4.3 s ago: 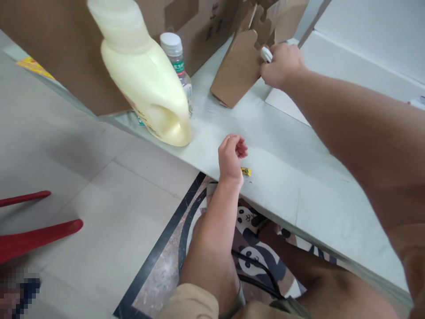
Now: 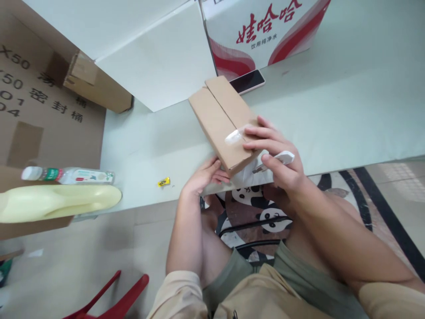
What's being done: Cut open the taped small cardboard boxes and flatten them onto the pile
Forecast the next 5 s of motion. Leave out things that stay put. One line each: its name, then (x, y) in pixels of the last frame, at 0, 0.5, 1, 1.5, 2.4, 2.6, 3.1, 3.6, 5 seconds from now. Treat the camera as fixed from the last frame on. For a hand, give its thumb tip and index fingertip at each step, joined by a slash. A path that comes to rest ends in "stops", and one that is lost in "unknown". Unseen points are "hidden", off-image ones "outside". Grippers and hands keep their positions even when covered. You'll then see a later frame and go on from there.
white utility knife: (274, 161) (254, 174) (258, 178) (264, 183) (243, 187) (257, 184) (251, 185) (265, 192) (270, 140)
small taped brown cardboard box: (226, 126) (214, 132) (218, 132) (221, 133) (221, 132) (221, 130) (221, 130) (222, 130) (212, 138)
left hand: (222, 158)/(225, 158) (210, 162)/(215, 141) (211, 163)/(220, 140) (212, 163)/(220, 139) (211, 162)/(220, 140) (211, 162)/(219, 140) (212, 160)/(221, 140) (211, 161)/(220, 141) (198, 169)/(198, 153)
right hand: (259, 157)/(241, 148) (237, 174)/(224, 165) unknown

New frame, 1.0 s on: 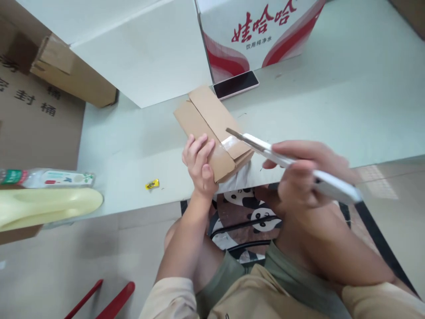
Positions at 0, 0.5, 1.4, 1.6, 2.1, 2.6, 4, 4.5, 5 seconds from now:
white utility knife: (256, 183) (262, 190) (240, 193) (254, 189) (248, 190) (263, 199) (266, 143) (261, 147) (268, 144)
small taped brown cardboard box: (214, 133) (217, 134) (217, 133) (216, 131) (217, 131) (218, 132) (206, 140) (212, 130) (216, 129)
left hand: (206, 166)/(215, 142) (206, 166)/(215, 140) (205, 165)/(215, 142) (205, 165)/(215, 142) (207, 163)/(216, 142) (206, 164)/(215, 142) (191, 172)/(191, 155) (207, 177)/(197, 154) (202, 165)/(188, 147)

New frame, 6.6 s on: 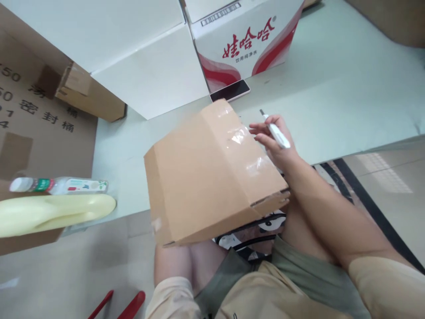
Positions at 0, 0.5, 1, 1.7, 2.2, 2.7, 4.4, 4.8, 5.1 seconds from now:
white utility knife: (276, 132) (280, 131) (274, 135) (287, 150) hidden hidden (68, 102) (98, 124) (133, 128)
small taped brown cardboard box: (212, 175) (228, 172) (221, 165) (210, 140) (388, 49) hidden hidden hidden hidden
small taped brown cardboard box: (90, 94) (90, 94) (90, 94) (90, 94) (90, 94) (90, 94) (90, 110) (78, 119) (113, 123)
right hand: (255, 138)/(266, 127) (250, 134)/(260, 135) (250, 132)/(263, 133) (253, 141)/(262, 147) outside unknown

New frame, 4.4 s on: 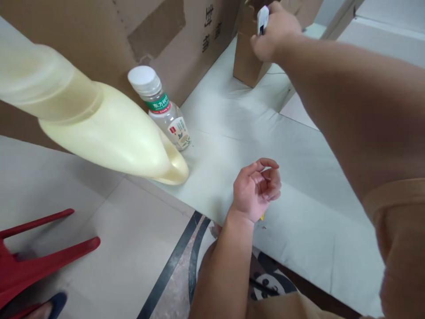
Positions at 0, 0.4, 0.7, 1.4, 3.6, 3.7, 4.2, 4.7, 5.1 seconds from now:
white utility knife: (262, 20) (313, 87) (393, 149) outside outside outside outside outside outside
small taped brown cardboard box: (254, 49) (277, 54) (329, 104) outside outside outside outside outside outside
left hand: (262, 164)/(275, 170) (238, 172)/(247, 175) (255, 174)/(265, 170) outside/(423, 234) outside outside outside outside/(402, 249) outside/(424, 252)
right hand: (248, 37)/(256, 32) (287, 87)/(284, 96) unknown

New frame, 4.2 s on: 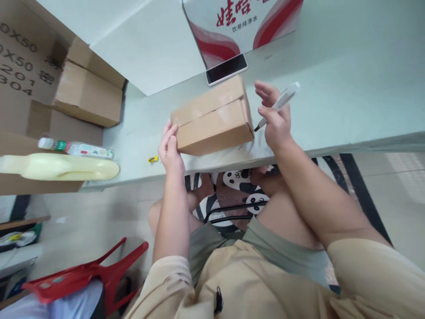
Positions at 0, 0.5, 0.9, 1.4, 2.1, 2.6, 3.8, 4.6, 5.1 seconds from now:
white utility knife: (278, 106) (247, 127) (253, 132) (265, 128) (285, 123) (268, 148) (244, 157) (256, 155) (277, 135)
small taped brown cardboard box: (212, 118) (187, 111) (193, 116) (213, 114) (210, 122) (212, 118) stops
left hand: (172, 135)/(174, 128) (159, 144)/(177, 132) (165, 135)/(185, 126) (199, 135)/(195, 128) (206, 147)/(215, 130) (214, 149)/(220, 130) (215, 147)/(219, 135) (213, 148)/(217, 135) (212, 150)/(217, 136)
right hand: (258, 107)/(253, 87) (231, 132)/(214, 116) (241, 128)/(216, 119) (245, 134)/(220, 128) (270, 108)/(258, 109) (244, 140)/(238, 142) (226, 147)/(230, 155) (239, 147)/(236, 151) (288, 125)/(255, 125)

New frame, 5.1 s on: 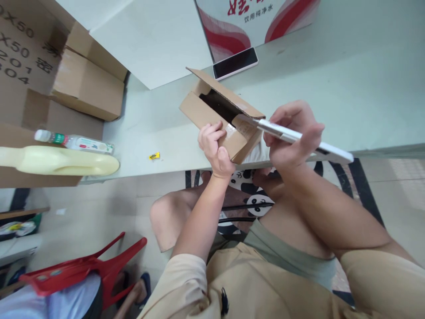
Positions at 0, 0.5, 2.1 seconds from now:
white utility knife: (299, 139) (299, 106) (250, 119)
small taped brown cardboard box: (221, 115) (220, 117) (206, 100)
left hand: (220, 150)/(225, 136) (216, 153)/(222, 140) (188, 134)/(183, 125)
right hand: (317, 128)/(271, 126) (346, 66)/(292, 100) (226, 129)/(247, 112)

